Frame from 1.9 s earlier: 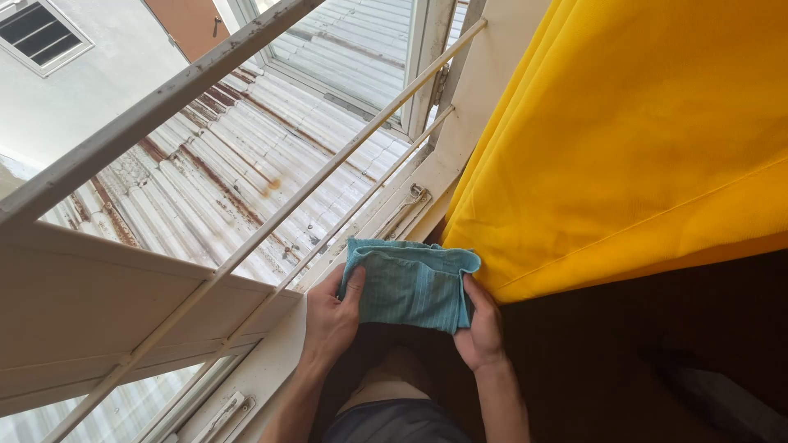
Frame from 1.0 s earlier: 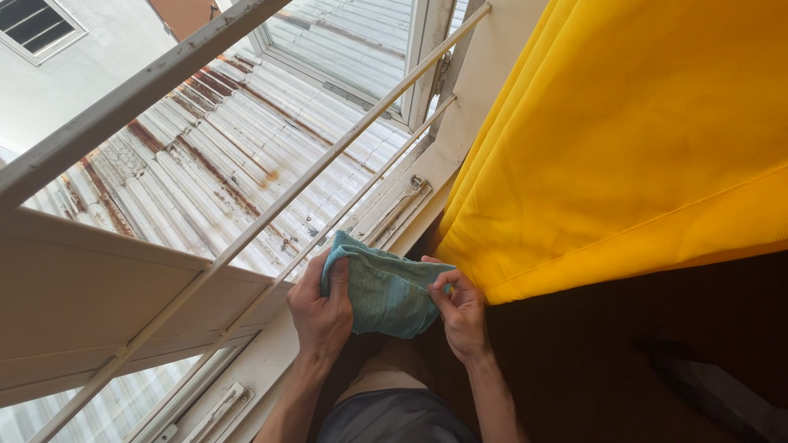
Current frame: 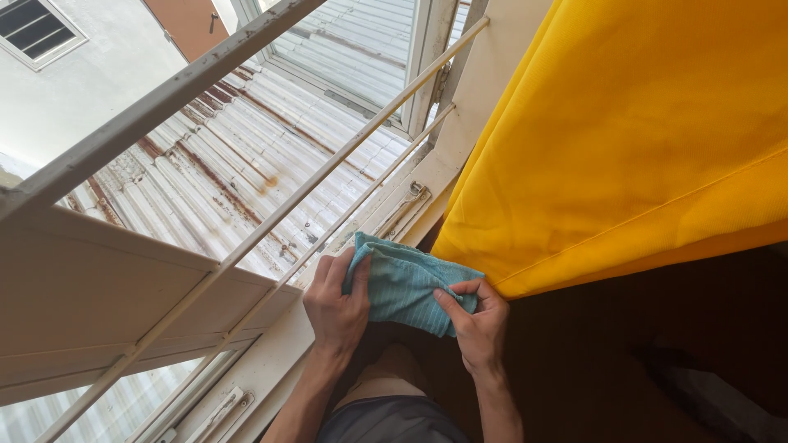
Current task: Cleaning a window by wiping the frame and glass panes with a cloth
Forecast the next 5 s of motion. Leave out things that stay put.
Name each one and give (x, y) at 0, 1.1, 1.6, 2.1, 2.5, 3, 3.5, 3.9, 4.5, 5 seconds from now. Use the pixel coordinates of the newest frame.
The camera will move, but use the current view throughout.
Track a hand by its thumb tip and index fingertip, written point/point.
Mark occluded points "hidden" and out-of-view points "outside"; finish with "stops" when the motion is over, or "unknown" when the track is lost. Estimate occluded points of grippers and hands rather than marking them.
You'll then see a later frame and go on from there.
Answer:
teal cleaning cloth: (409, 285) (398, 310) (443, 154) (494, 162) (475, 163) (467, 45) outside hidden hidden hidden
left hand: (365, 259)/(359, 248) (390, 328)/(394, 293) (370, 298)/(365, 285) (389, 262)/(380, 234) (458, 140)/(460, 152) outside outside unknown
right hand: (436, 291)/(451, 295) (385, 327)/(385, 270) (467, 151)/(474, 126) (518, 146)/(519, 122) (523, 149)/(572, 92) unknown

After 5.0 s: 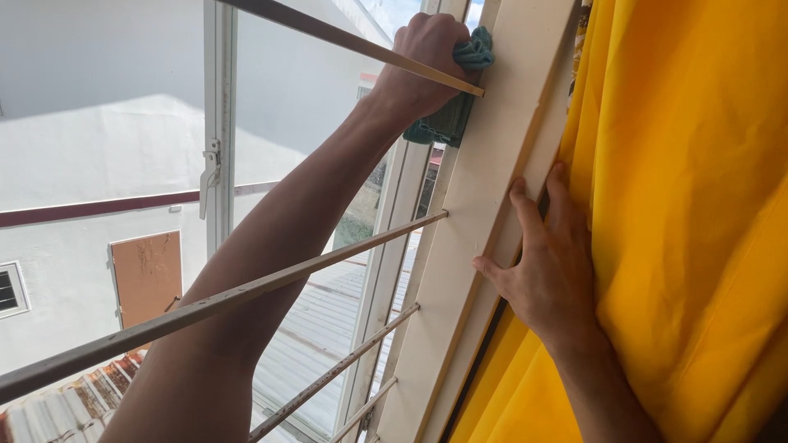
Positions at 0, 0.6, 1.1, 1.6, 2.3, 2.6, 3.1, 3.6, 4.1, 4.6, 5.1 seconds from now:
teal cleaning cloth: (453, 94) (423, 187) (449, 105) (444, 138) (428, 214) (427, 219) (405, 273) (403, 272) (430, 175) (438, 196) (415, 261)
left hand: (457, 71)/(444, 66) (440, 168)/(422, 164) (434, 93)/(440, 81) (438, 113)/(443, 102) (428, 232)/(427, 200) (422, 206)/(427, 189) (410, 276)/(398, 260) (407, 272)/(402, 258) (420, 189)/(426, 161) (439, 194)/(444, 180) (416, 262)/(423, 247)

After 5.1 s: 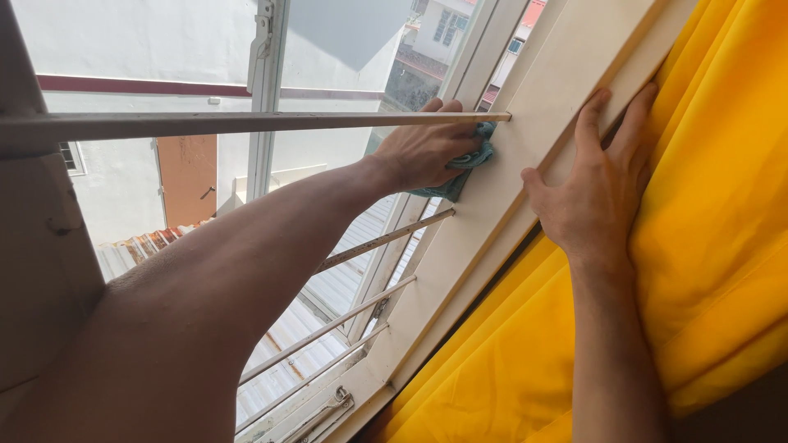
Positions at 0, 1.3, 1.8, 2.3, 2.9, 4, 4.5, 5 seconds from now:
teal cleaning cloth: (463, 160) (542, 36) (509, 89) (475, 143) (362, 228) (476, 168) (460, 194) (431, 254)
left hand: (464, 162)/(474, 147) (555, 29)/outside unknown
right hand: (526, 170)/(600, 91) (525, 169)/(594, 94) (527, 170)/(598, 94) (528, 169)/(588, 100) (541, 166)/(590, 129) (532, 165)/(590, 105) (534, 166)/(571, 126) (539, 172)/(577, 137)

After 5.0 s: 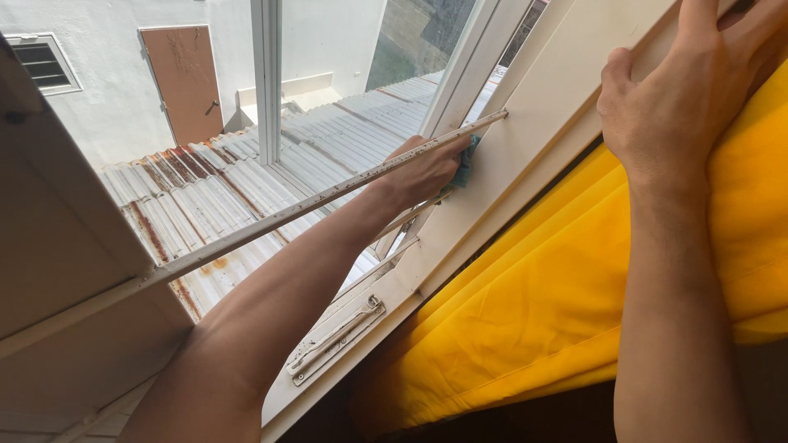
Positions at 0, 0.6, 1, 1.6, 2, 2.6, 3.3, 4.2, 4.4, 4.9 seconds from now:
teal cleaning cloth: (463, 164) (479, 124) (469, 151) (484, 129) (456, 160) (407, 263) (423, 211) (440, 184) (442, 187) (421, 219)
left hand: (438, 142)/(434, 147) (460, 136)/(469, 125) (447, 142)/(463, 141) (458, 134)/(474, 123) (443, 177)/(442, 191) (404, 270)/(409, 257) (427, 216)/(430, 197) (444, 181)/(446, 160) (440, 184)/(452, 164) (420, 244)/(426, 207)
right hand: (620, 51)/outside (562, 80)/outside (556, 78)/outside (558, 82)/(670, 11) (561, 87)/(675, 16) (570, 93)/(652, 46) (570, 95)/(640, 56) (568, 97)/(638, 57) (571, 98)/(636, 63) (549, 107)/(617, 67)

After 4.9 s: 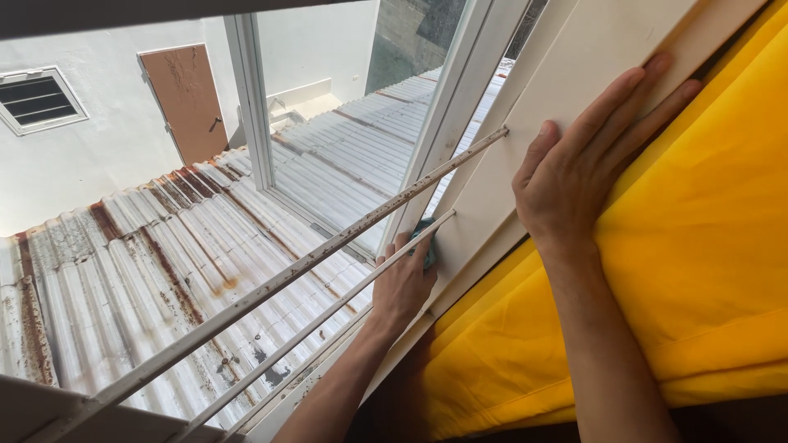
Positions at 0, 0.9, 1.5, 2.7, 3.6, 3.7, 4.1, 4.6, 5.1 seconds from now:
teal cleaning cloth: (424, 240) (423, 238) (424, 241) (417, 244) (410, 272) (403, 281) (411, 240) (417, 245) (411, 265)
left hand: (424, 266)/(427, 227) (419, 246)/(428, 229) (409, 256)/(418, 237) (412, 248)/(418, 232) (402, 265)/(404, 272) (398, 264)/(401, 272) (410, 248)/(408, 245) (398, 278)/(409, 264) (400, 281)/(409, 273)
right hand: (553, 122)/(630, 72) (473, 196)/(491, 137) (473, 196)/(488, 137) (464, 222)/(473, 163) stops

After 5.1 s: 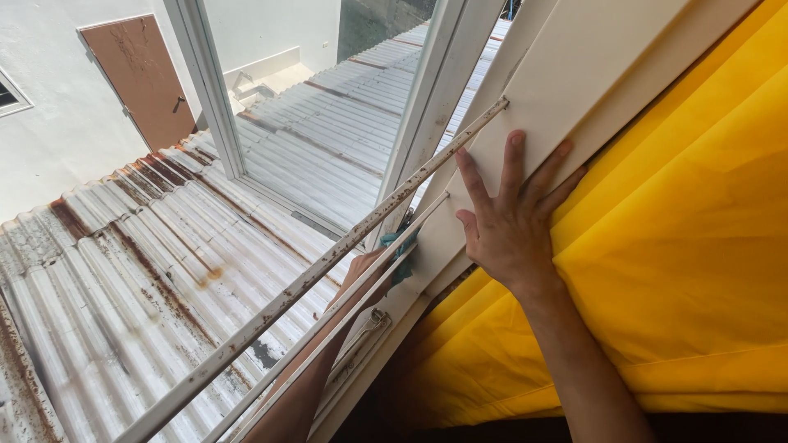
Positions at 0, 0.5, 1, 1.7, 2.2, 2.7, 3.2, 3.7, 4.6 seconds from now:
teal cleaning cloth: (400, 252) (383, 287) (401, 247) (390, 249) (381, 265) (375, 273) (384, 263) (367, 231) (382, 256)
left hand: (389, 270)/(399, 260) (377, 273)/(377, 275) (389, 266)/(390, 263) (386, 261)/(392, 254) (382, 275)/(375, 286) (368, 283)/(376, 280) (383, 273)/(384, 269) (379, 247)/(382, 231) (367, 275)/(382, 265)

